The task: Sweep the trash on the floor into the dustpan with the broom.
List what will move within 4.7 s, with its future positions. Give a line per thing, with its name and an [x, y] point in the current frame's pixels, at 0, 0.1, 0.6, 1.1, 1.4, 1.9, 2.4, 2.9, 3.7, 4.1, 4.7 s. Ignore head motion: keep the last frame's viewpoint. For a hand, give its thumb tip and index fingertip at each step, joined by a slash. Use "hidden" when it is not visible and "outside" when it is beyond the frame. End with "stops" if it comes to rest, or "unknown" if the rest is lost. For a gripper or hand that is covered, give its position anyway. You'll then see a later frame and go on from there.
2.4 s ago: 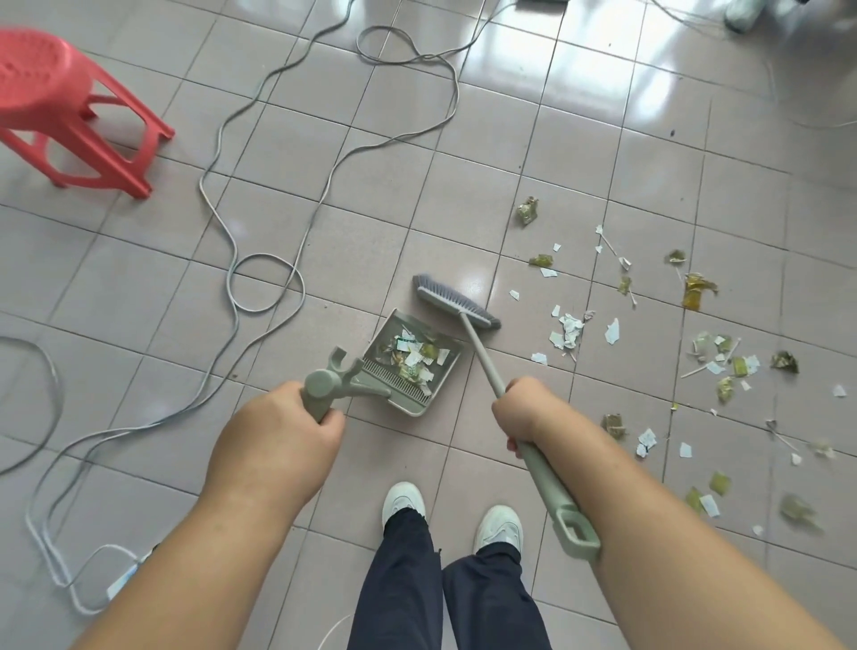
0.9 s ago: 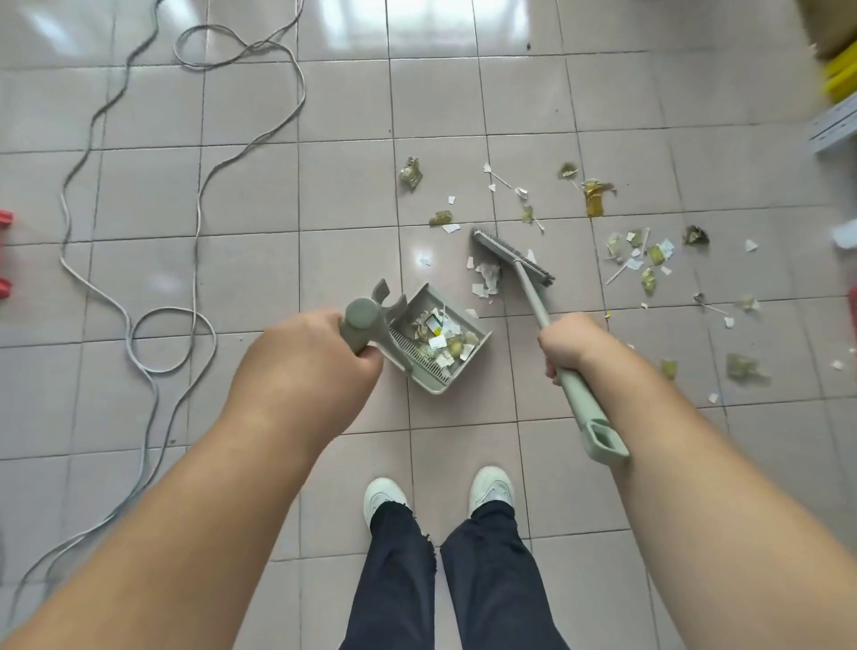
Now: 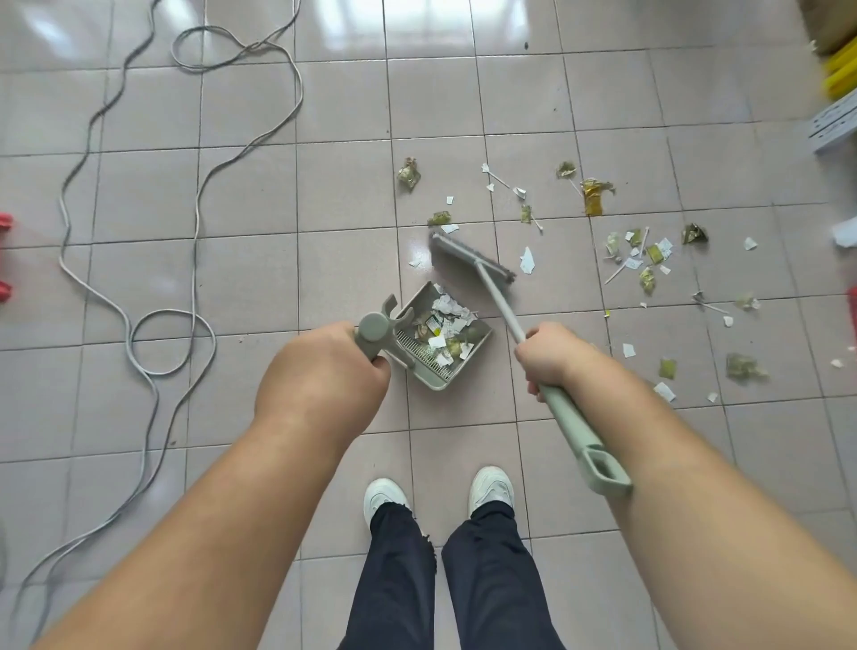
green long-handled broom: [516, 328] [498, 357] [510, 366] [472, 372] [404, 341] [403, 365] [463, 249] [469, 132] [447, 157] [387, 158] [398, 161]
green long-handled dustpan: [437, 336] [434, 338] [412, 347] [338, 392] [271, 402] [261, 361] [329, 230] [343, 115] [318, 85] [293, 89] [277, 107]
crumpled olive wrapper: [408, 173] [408, 173] [408, 173] [408, 173] [408, 173] [408, 173] [408, 173] [408, 173] [408, 173] [391, 193] [365, 225]
left hand: [363, 349]/[356, 366] [364, 349]/[353, 367] [341, 362]/[332, 383] [258, 412]/[245, 435] [195, 430]/[184, 451] [200, 391]/[190, 412] [267, 242]/[256, 259] [279, 124]/[268, 132] [255, 96]/[248, 106] [256, 90]/[239, 98] [213, 129]/[197, 135]
right hand: [528, 353]/[518, 354] [515, 382]/[508, 384] [529, 391]/[512, 381] [499, 404]/[487, 404] [420, 367]/[424, 371] [431, 392]/[416, 395] [479, 270]/[472, 279] [486, 149]/[480, 163] [452, 184]/[447, 190] [401, 171]/[394, 182] [405, 175]/[410, 188]

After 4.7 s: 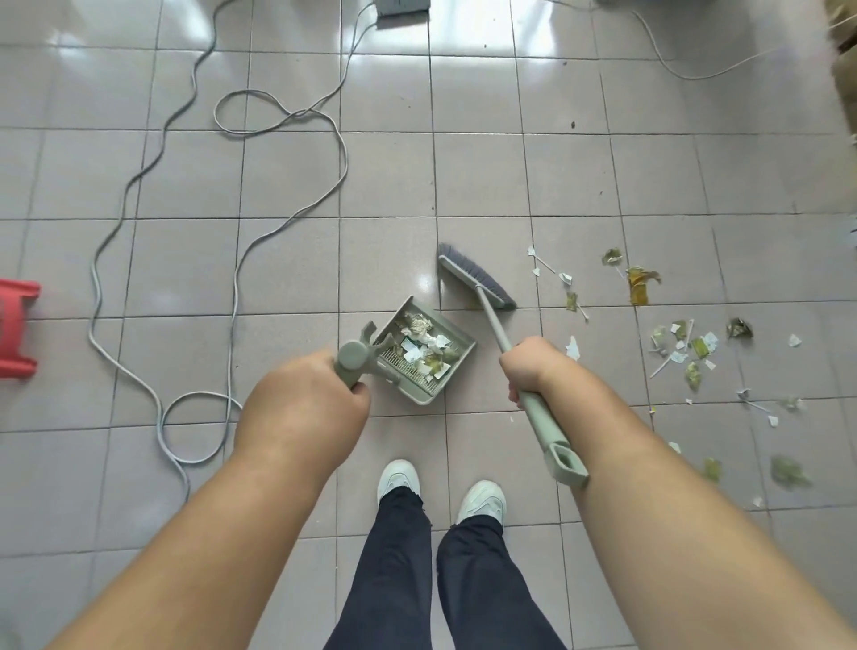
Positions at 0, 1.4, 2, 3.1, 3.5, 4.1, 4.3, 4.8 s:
green long-handled broom: [503, 340] [674, 411] [690, 423] [617, 310] [603, 319] [571, 319] [568, 307] [579, 325]
green long-handled dustpan: [419, 351] [587, 362] [651, 362] [532, 280] [508, 247] [496, 254] [501, 256] [504, 264]
large white paper scrap: [572, 348] [572, 348] [673, 352] [552, 272] [527, 242] hidden hidden hidden
left hand: [350, 374]/[338, 392] [530, 360]/[518, 366] [601, 347]/[587, 359] [452, 283]/[444, 297] [447, 247]/[439, 258] stops
right hand: [516, 364]/[512, 365] [682, 447]/[666, 444] [699, 451]/[684, 444] [623, 332]/[615, 339] [619, 349]/[611, 344] [591, 336]/[577, 339] [581, 325]/[569, 331] [596, 349]/[587, 347]

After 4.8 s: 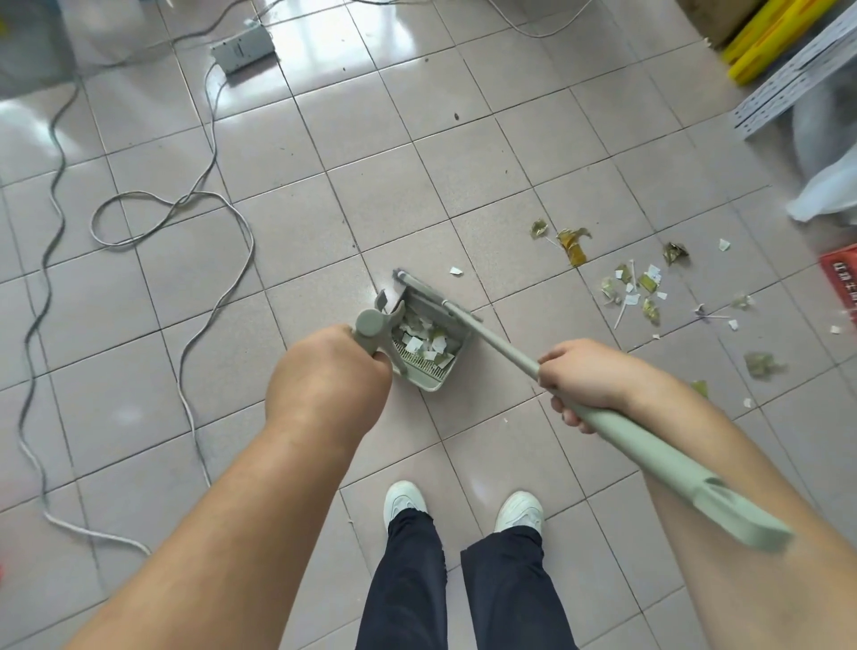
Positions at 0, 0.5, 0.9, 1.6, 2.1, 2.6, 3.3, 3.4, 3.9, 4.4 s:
green long-handled broom: [522, 362] [491, 344] [559, 378] [716, 248] [656, 251] [630, 226] [715, 313] [737, 348] [679, 401] [701, 436]
green long-handled dustpan: [424, 342] [423, 332] [456, 313] [640, 185] [642, 154] [622, 136] [653, 182] [664, 202] [668, 304] [656, 302]
amber yellow wrapper: [572, 245] [572, 245] [572, 245] [572, 245] [549, 252] [554, 259] [575, 299] [580, 315] [577, 348] [539, 338]
left hand: [367, 348]/[357, 368] [367, 347]/[356, 367] [417, 329]/[406, 344] [582, 172]/[575, 184] [584, 132]/[574, 140] [580, 134]/[572, 135] [585, 173]/[582, 172] [596, 191]/[591, 189] [593, 278]/[585, 284] [586, 271]/[578, 276]
right hand: [547, 380]/[538, 382] [493, 373]/[492, 374] [581, 401]/[560, 385] [724, 268]/[707, 273] [662, 265]/[650, 271] [634, 236]/[623, 247] [720, 350]/[712, 342] [736, 382]/[732, 376] [672, 423]/[660, 422] [709, 474]/[699, 462]

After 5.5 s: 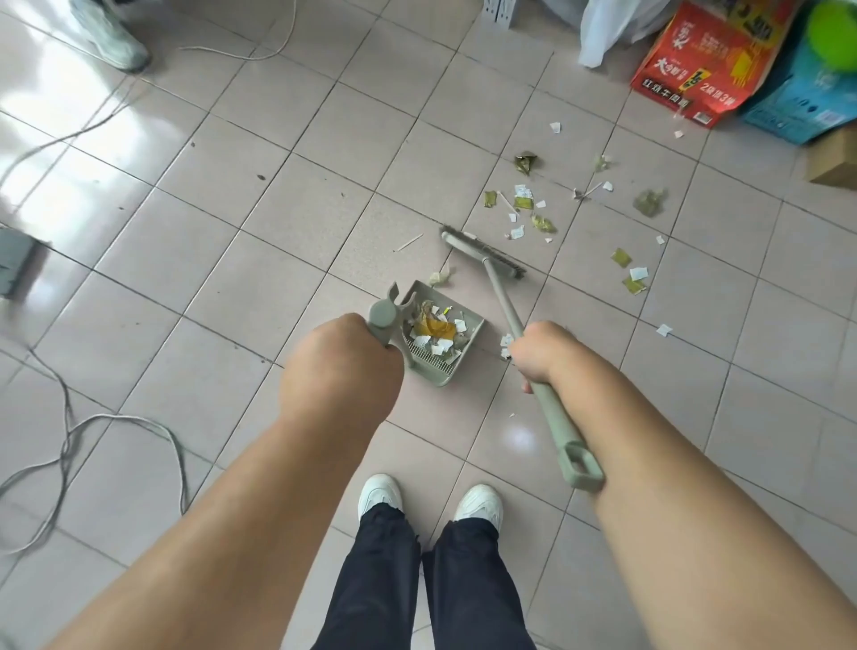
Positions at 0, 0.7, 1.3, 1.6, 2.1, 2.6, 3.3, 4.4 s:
green long-handled broom: [516, 327] [511, 316] [423, 313] [454, 320] [387, 318] [428, 370] [376, 361] [363, 358]
green long-handled dustpan: [435, 332] [370, 328] [328, 295] [324, 291] [318, 304] [302, 337] [260, 359] [228, 368]
amber yellow wrapper: [435, 326] [371, 324] [331, 292] [326, 288] [319, 299] [309, 336] [269, 364] [237, 372]
left hand: [372, 346]/[370, 355] [298, 343]/[295, 357] [269, 307]/[266, 322] [272, 304]/[264, 318] [266, 311]/[259, 327] [234, 361]/[224, 377] [187, 421]/[176, 441] [170, 431]/[165, 451]
right hand: [524, 349]/[520, 350] [526, 337]/[515, 342] [434, 337]/[432, 340] [476, 337]/[460, 337] [395, 336]/[403, 340] [447, 390]/[428, 376] [391, 378]/[381, 384] [381, 370]/[370, 374]

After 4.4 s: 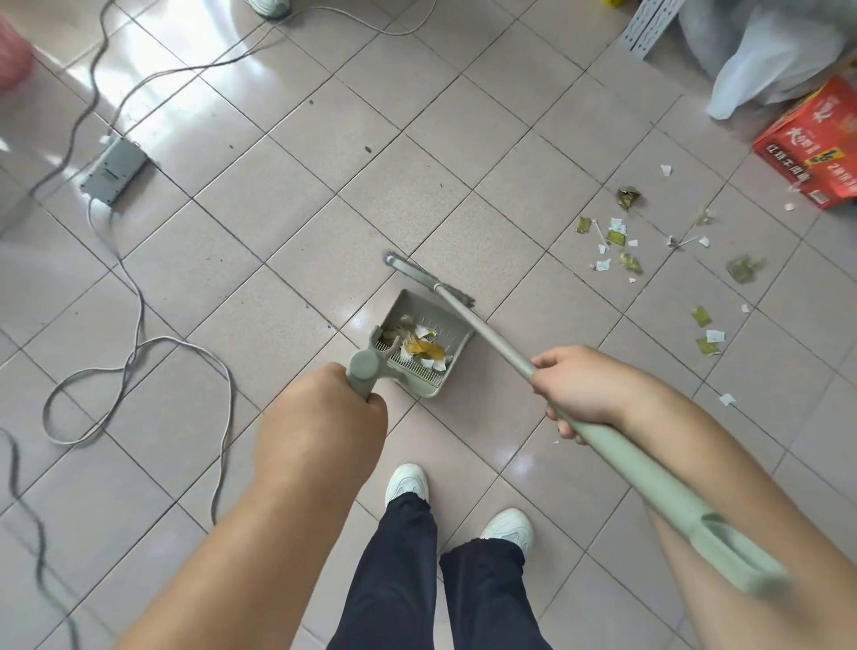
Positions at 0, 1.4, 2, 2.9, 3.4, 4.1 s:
green long-handled broom: [520, 363] [663, 469] [672, 528] [697, 508] [669, 475] [832, 435]
green long-handled dustpan: [419, 343] [539, 408] [639, 451] [699, 448] [695, 434] outside
amber yellow wrapper: [424, 348] [543, 415] [645, 458] [702, 458] [704, 440] outside
left hand: [355, 389]/[351, 407] [459, 466]/[451, 481] [565, 464]/[562, 475] [637, 445]/[635, 456] [637, 435]/[631, 446] [792, 354]/[787, 360]
right hand: [537, 380]/[524, 381] [678, 508]/[664, 506] [683, 562]/[676, 562] [708, 541]/[689, 537] [682, 507]/[668, 503] [849, 466]/[836, 469]

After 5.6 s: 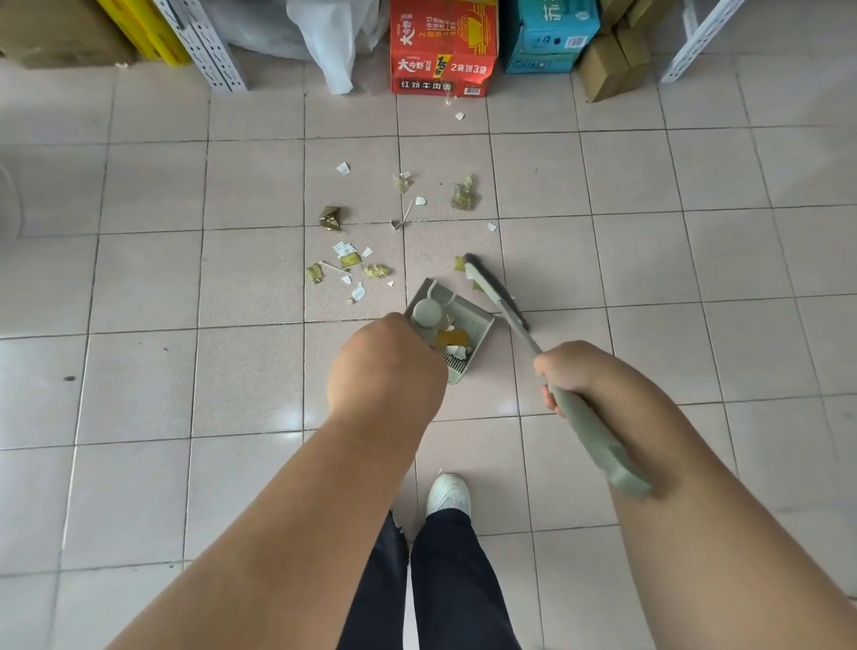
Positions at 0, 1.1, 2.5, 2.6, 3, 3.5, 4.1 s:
green long-handled broom: [533, 348] [551, 345] [454, 421] [452, 424] [388, 434] [309, 468] [281, 497]
green long-handled dustpan: [450, 331] [416, 348] [322, 428] [315, 445] [223, 556] [113, 620] [90, 632]
amber yellow wrapper: [454, 338] [424, 352] [338, 428] [329, 447] [232, 562] [125, 623] [98, 639]
left hand: [413, 345]/[409, 353] [350, 391]/[345, 403] [291, 471]/[285, 484] [280, 494]/[272, 512] [156, 645]/outside outside outside
right hand: [549, 373]/[542, 379] [569, 364]/[560, 370] [479, 434]/[475, 444] [477, 439]/[468, 443] [412, 449]/[402, 456] [321, 496]/[335, 490] [299, 519]/[301, 519]

